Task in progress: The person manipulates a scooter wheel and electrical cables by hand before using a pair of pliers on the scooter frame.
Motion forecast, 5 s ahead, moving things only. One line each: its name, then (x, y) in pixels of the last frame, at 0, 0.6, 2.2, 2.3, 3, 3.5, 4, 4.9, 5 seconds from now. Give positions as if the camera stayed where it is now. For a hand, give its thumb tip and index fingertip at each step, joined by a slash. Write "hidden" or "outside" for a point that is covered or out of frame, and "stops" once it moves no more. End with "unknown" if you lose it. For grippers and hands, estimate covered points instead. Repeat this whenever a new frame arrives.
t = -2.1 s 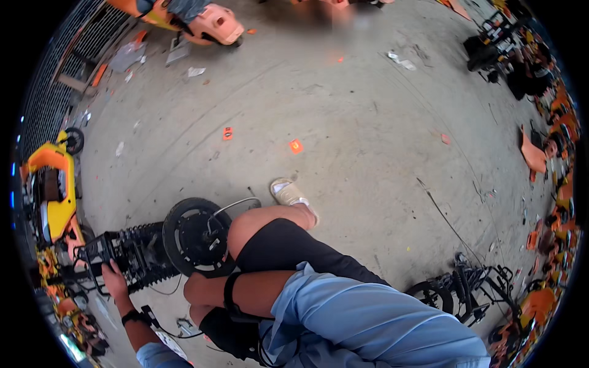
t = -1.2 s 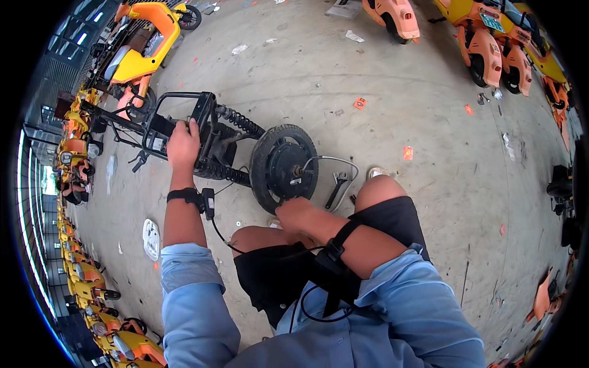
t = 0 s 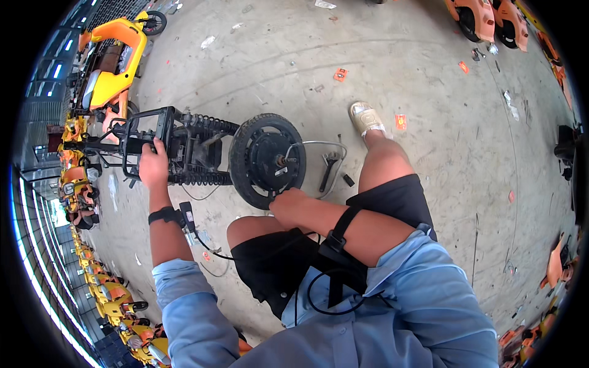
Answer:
left hand: (157, 138)/(154, 149) (156, 139)/(149, 149) (154, 140)/(153, 150) (155, 140)/(153, 150) (153, 146)/(145, 143) (153, 140)/(144, 141) (151, 143)/(142, 146) (165, 142)/(157, 152) (164, 140)/(156, 149)
right hand: (287, 217)/(286, 215) (286, 216)/(282, 214) (322, 148)/(326, 133) (321, 150)/(325, 136) (297, 175)/(298, 169) (281, 185)/(279, 178) (269, 185)/(268, 177) (287, 191)/(286, 179) (284, 191)/(282, 179)

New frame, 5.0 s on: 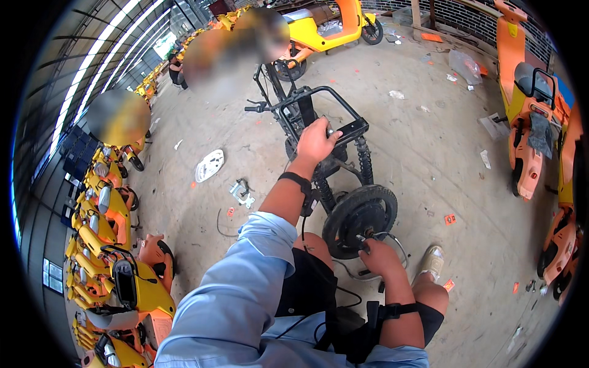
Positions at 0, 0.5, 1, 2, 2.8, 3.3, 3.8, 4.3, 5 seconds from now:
left hand: (339, 134)/(326, 131) (340, 132)/(326, 128) (338, 134)/(325, 130) (338, 132)/(324, 128) (340, 132)/(327, 128) (341, 132)/(328, 129) (338, 131)/(325, 127) (331, 131)/(318, 128) (324, 124)/(311, 122)
right hand: (362, 253)/(367, 245) (346, 247)/(351, 241) (323, 237)/(328, 232) (399, 249)/(403, 244) (404, 259)/(410, 252) (376, 255)/(382, 247) (340, 246)/(345, 239) (353, 254)/(357, 248) (389, 269)/(389, 266)

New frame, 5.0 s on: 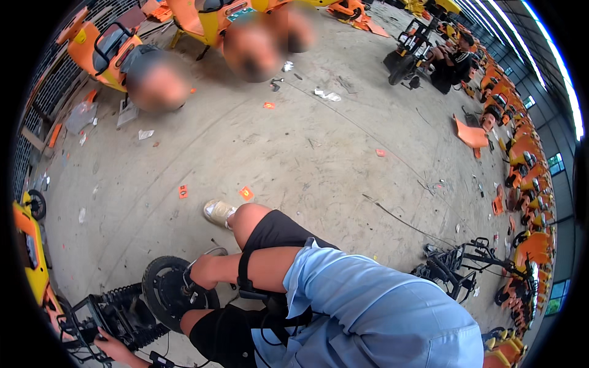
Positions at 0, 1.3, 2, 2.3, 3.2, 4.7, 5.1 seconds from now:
silver armored motor cable with black connector: (222, 249) (222, 249) (222, 249) (222, 249) (222, 249) (222, 249) (224, 266)
left hand: (99, 323)/(100, 331) (103, 321)/(104, 328) (100, 317)/(98, 319) (103, 322)/(97, 320) (103, 321)/(96, 318) (104, 329)/(97, 326) (103, 329)/(97, 327)
right hand: (213, 280)/(211, 279) (204, 304)/(198, 296) (195, 301)/(188, 294) (194, 291)/(188, 284) (212, 259)/(208, 249) (209, 260)/(211, 249) (231, 270)/(234, 266)

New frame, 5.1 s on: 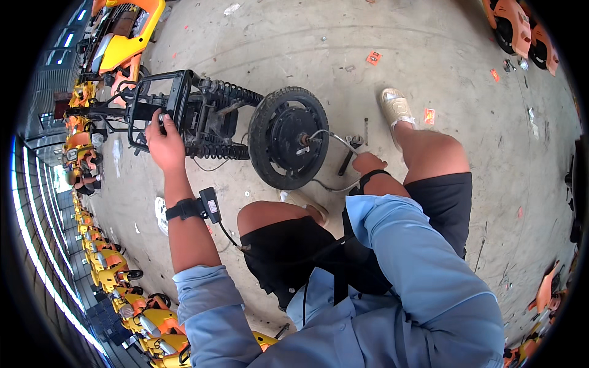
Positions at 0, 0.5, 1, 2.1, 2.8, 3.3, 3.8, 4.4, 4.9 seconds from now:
silver armored motor cable with black connector: (352, 150) (206, 270) hidden (203, 85) (304, 16) (256, 64) (227, 121) (242, 114) (256, 109)
small silver hex nut: (162, 117) (168, 112) (171, 111) (170, 108) (175, 123) (257, 121) (265, 137) (283, 142) (292, 143)
left hand: (168, 115)/(161, 109) (174, 111)/(167, 105) (174, 112)/(168, 106) (174, 107)/(166, 103) (180, 121)/(174, 113) (258, 123)/(256, 113) (251, 129)/(264, 118) (277, 124)/(290, 126) (290, 126)/(302, 130)
right hand: (359, 161)/(362, 160) (329, 151)/(337, 156) (328, 126)/(328, 106) (372, 41)/(368, 34) outside (320, 34)/(323, 15) (270, 100)/(269, 86) (291, 52)/(289, 51) (315, 53)/(313, 43)

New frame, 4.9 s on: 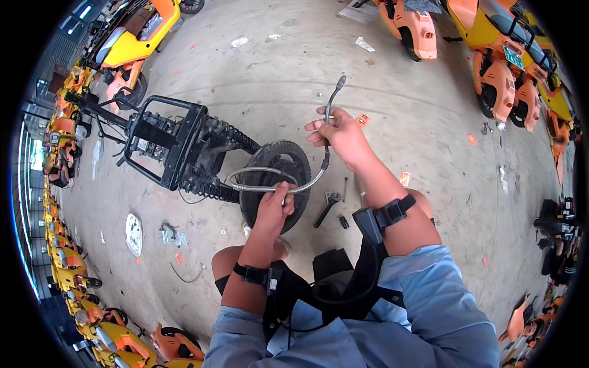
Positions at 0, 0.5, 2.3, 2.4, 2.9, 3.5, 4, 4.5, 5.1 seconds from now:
silver armored motor cable with black connector: (287, 190) (288, 196) (299, 229) (318, 242) (333, 232) (345, 163) (353, 167) (337, 226) (346, 167)
small silver hex nut: (283, 200) (279, 202) (251, 184) (251, 182) (251, 175) (253, 173) (255, 178) (257, 184) (246, 185)
left hand: (284, 184)/(294, 188) (278, 187)/(286, 193) (246, 186)/(253, 174) (244, 184)/(249, 171) (245, 178)/(248, 167) (257, 177)/(250, 166) (260, 182)/(251, 171) (262, 189)/(253, 178) (252, 191)/(247, 179)
right hand: (319, 124)/(318, 112) (334, 127)/(329, 113) (285, 153)/(281, 141) (287, 160)/(280, 148) (277, 178)/(268, 168) (279, 173)/(272, 164) (281, 178)/(275, 171) (278, 185)/(279, 181) (271, 187)/(268, 183)

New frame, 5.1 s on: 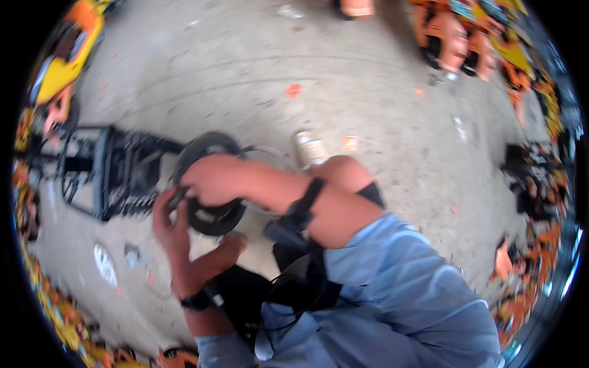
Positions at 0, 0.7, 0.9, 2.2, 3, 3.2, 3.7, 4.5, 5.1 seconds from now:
silver armored motor cable with black connector: (271, 152) (300, 127) (300, 125) (258, 119) (258, 145) (261, 153) (271, 159) (274, 150) (270, 146)
small silver hex nut: (172, 201) hidden hidden hidden (175, 210) (179, 216) (183, 218) (182, 204) (182, 194)
left hand: (180, 205)/(171, 194) (166, 171)/(166, 162) (173, 172)/(171, 163) (159, 199)/(159, 191) (184, 209)/(172, 201) (188, 213)/(176, 207) (191, 217)/(180, 210) (167, 209)/(199, 222) (186, 194)/(182, 189)
right hand: (194, 197)/(192, 193) (202, 167)/(199, 158) (204, 167)/(201, 158) (178, 206)/(179, 196) (189, 197)/(186, 196) (193, 201)/(191, 201) (203, 202)/(201, 205) (200, 202)/(199, 202) (198, 181)/(200, 183)

